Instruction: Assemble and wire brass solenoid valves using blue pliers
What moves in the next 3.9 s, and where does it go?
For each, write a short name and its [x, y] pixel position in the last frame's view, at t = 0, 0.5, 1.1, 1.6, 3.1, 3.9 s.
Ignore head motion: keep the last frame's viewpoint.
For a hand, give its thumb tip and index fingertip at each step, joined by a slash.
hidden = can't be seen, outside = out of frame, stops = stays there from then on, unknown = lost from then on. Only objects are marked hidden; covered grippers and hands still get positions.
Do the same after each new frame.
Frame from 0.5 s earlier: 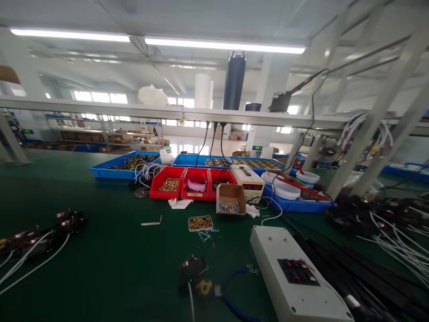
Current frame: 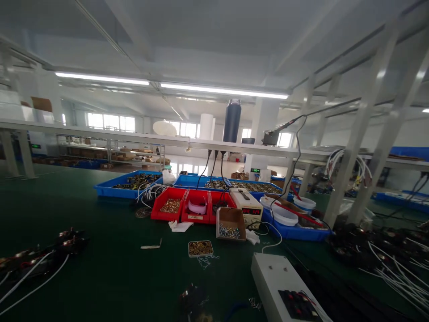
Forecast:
brass solenoid valve with black housing and white cable: [195, 305] [195, 305] [200, 310] outside outside outside

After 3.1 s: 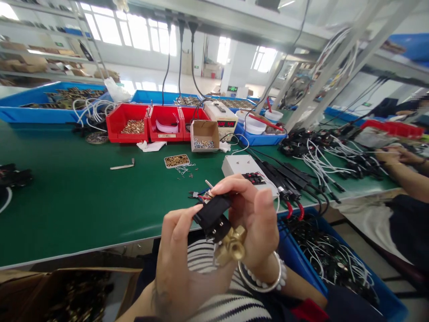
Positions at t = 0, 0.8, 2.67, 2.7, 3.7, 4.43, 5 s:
brass solenoid valve with black housing and white cable: [220, 226] [201, 228] [211, 221] [200, 211] [181, 203] [183, 202] [184, 202]
blue-handled pliers: [201, 196] [201, 196] hidden hidden hidden [197, 200] [235, 155]
left hand: [223, 241]/[202, 204] [208, 243]/[193, 206] [217, 239]/[189, 202] [213, 236]/[187, 200] [189, 214]/[173, 194] [191, 214]/[175, 193] [191, 213]/[176, 194]
right hand: [259, 184]/[214, 189] [219, 225]/[211, 233] unknown

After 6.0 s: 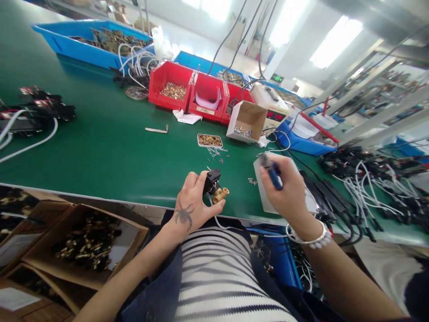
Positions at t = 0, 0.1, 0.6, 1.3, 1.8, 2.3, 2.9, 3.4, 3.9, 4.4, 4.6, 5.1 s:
blue-handled pliers: [272, 172] [278, 173] [235, 186] [235, 186] [281, 166] [276, 173] [252, 171] [260, 169] [233, 181] [267, 166] [232, 182] [255, 170]
right hand: [260, 175]/[255, 169] [257, 176]/[252, 169] [252, 184]/[240, 177] [255, 183]/[242, 176] [266, 168]/[261, 162] [259, 171]/[253, 166] [256, 173]/[247, 168] [255, 174]/[245, 167] [252, 178]/[239, 174] [258, 169]/[249, 164] [252, 178]/[238, 174] [251, 175]/[245, 167]

